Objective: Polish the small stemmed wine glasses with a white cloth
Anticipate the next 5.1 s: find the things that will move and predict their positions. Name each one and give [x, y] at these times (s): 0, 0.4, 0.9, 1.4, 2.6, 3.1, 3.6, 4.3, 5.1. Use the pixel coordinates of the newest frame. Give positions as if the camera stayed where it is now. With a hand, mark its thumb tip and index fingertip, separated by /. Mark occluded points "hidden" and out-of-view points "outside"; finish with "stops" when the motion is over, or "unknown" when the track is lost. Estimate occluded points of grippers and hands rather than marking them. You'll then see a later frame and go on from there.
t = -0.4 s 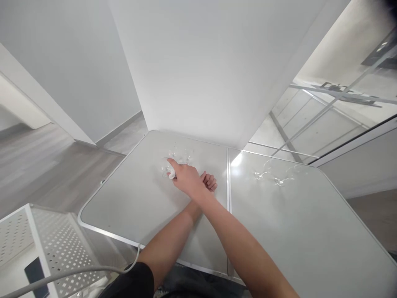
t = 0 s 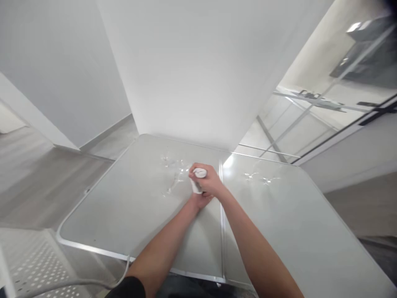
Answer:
white cloth: [198, 180] [243, 195] [233, 193] [244, 214] [256, 206] [257, 217] [269, 228] [262, 206] [262, 214]
small stemmed wine glass: hidden [226, 188] [217, 185] [218, 183] [244, 215] [244, 221] [254, 224] [253, 220] [251, 216]
right hand: [189, 174]/[191, 177] [247, 183]/[238, 182] [241, 188]/[235, 178] [248, 204]/[243, 204] [256, 223]/[257, 198] [260, 222]/[249, 208] [277, 219]/[269, 208] [272, 221]/[262, 216] [267, 202]/[260, 208]

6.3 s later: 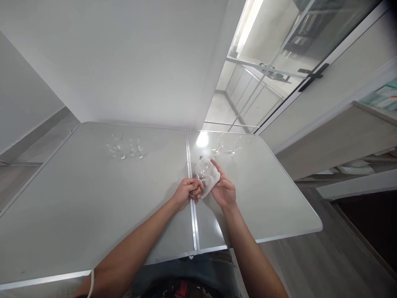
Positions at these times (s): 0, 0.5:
white cloth: [209, 178] [223, 164]
small stemmed wine glass: [202, 172] [210, 175]
right hand: [216, 177]/[212, 160] [224, 178]/[225, 163]

